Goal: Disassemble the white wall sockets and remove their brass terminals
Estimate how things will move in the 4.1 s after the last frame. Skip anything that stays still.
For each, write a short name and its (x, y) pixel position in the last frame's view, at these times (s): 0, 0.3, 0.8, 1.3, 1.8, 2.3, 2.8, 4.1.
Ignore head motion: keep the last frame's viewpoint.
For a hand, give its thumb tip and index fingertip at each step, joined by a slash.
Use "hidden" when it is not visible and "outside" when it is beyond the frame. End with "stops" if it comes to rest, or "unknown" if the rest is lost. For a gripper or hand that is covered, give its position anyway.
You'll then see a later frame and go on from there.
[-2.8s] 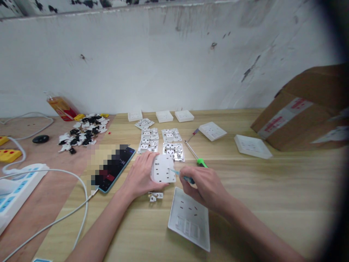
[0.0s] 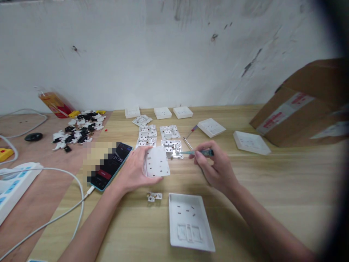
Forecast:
white socket inner plate: (157, 162) (145, 155) (174, 163) (196, 166) (200, 174) stops
thin teal screwdriver: (196, 153) (194, 156) (242, 174) (252, 179) stops
green and black screwdriver: (199, 158) (199, 158) (199, 158) (214, 164) (258, 159) (254, 170) (281, 143) hidden
white socket faceplate: (190, 221) (190, 221) (190, 221) (190, 221) (192, 224) (213, 233) (224, 217) (224, 217)
left hand: (160, 177)/(154, 148) (152, 170)/(143, 143) (182, 181)/(168, 146) (205, 180)/(185, 149) (189, 221)/(185, 200) (209, 238)/(206, 224) (193, 201)/(196, 192) (146, 194)/(150, 191)
right hand: (196, 152)/(197, 154) (195, 158)/(195, 158) (243, 177)/(245, 176) (210, 167)/(213, 165) (257, 162)/(257, 158) (253, 164)/(250, 162) (277, 144)/(276, 149) unknown

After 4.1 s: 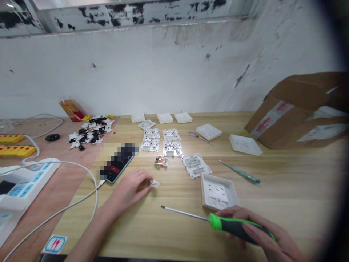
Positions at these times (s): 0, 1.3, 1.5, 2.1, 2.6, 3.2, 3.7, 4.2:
green and black screwdriver: hidden (183, 153) (175, 156) (157, 162) (146, 158) (141, 155) (147, 158) (143, 163)
small white terminal block: (154, 183) (159, 177) stops

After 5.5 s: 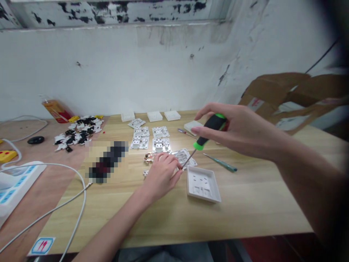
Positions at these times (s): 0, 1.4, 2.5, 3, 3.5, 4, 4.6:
green and black screwdriver: (199, 146) (188, 160) (185, 163) (190, 157) (192, 170) (190, 174) (190, 177)
brass terminal: (181, 170) (167, 177) (172, 161) (174, 155) (176, 166) (176, 170) hidden
left hand: (183, 170)/(182, 170) (167, 179)/(166, 180) (173, 161)/(171, 162) (174, 154)/(174, 155) (175, 162)/(173, 168) (174, 169)/(174, 170) (175, 172)/(175, 172)
right hand: (196, 130)/(197, 122) (190, 152)/(187, 137) (174, 163)/(172, 164) (177, 156)/(175, 157) (180, 168)/(180, 170) (180, 172)/(178, 173) (180, 174)/(179, 177)

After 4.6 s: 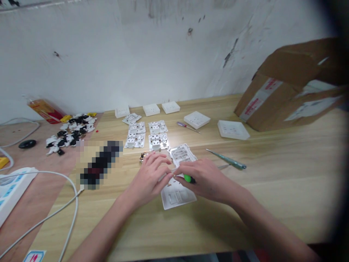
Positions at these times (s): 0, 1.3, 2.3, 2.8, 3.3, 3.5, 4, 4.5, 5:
green and black screwdriver: (190, 179) (192, 177) (193, 175) (192, 176) (191, 174) (191, 173) (194, 171) (192, 169) (195, 164)
white socket faceplate: (177, 191) (177, 191) (177, 191) (177, 191) (177, 191) (177, 191) (187, 189) (185, 187) (187, 182)
left hand: (171, 175)/(172, 175) (155, 169)/(158, 169) (152, 182)/(154, 177) (154, 176)/(155, 178) (154, 177)/(154, 178) (157, 176)/(158, 176) (143, 163)/(145, 152) (144, 163)/(147, 156) (148, 158)/(148, 158)
right hand: (178, 177)/(177, 179) (181, 176)/(179, 179) (180, 173)/(179, 173) (182, 174)/(180, 172) (181, 173)/(180, 172) (182, 172)/(180, 171) (191, 168)/(184, 171) (188, 167)/(186, 170) (190, 164)/(185, 166)

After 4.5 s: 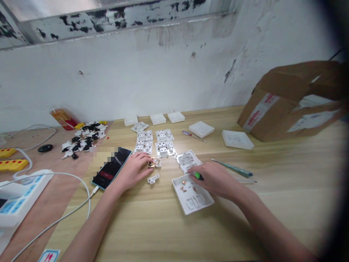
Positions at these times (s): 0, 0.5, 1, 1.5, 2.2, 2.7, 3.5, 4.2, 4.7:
green and black screwdriver: (199, 176) (202, 172) (215, 163) (198, 147) (185, 152) (177, 164) (170, 164) (206, 175) (201, 161)
white socket faceplate: (193, 194) (195, 188) (205, 182) (197, 182) stops
left hand: (152, 169)/(155, 163) (156, 164)/(156, 164) (157, 163)/(156, 165) (154, 167)/(154, 166) (156, 165)/(155, 165) (155, 166)/(155, 162) (156, 167)/(155, 166) (165, 179)/(164, 181) (166, 193)/(165, 178)
right hand: (195, 174)/(192, 177) (197, 171)/(192, 173) (205, 160)/(200, 156) (195, 153)/(182, 138) (185, 155)/(171, 146) (176, 162)/(171, 163) (166, 162)/(167, 163) (177, 182)/(173, 186) (197, 158)/(194, 128)

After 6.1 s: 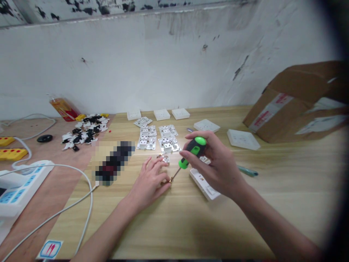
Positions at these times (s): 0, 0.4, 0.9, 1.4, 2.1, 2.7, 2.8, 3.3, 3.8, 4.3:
green and black screwdriver: (185, 162) (181, 160) (184, 159) (186, 158) (178, 156) (181, 158) (183, 158) (185, 162) (182, 160) (181, 161)
right hand: (183, 153)/(185, 140) (176, 147)/(182, 142) (182, 146)/(185, 147) (185, 147)/(179, 138) (179, 144)/(170, 137) (178, 145)/(172, 132) (181, 144)/(176, 130) (185, 147)/(179, 132) (178, 151)/(175, 139) (182, 155)/(173, 138)

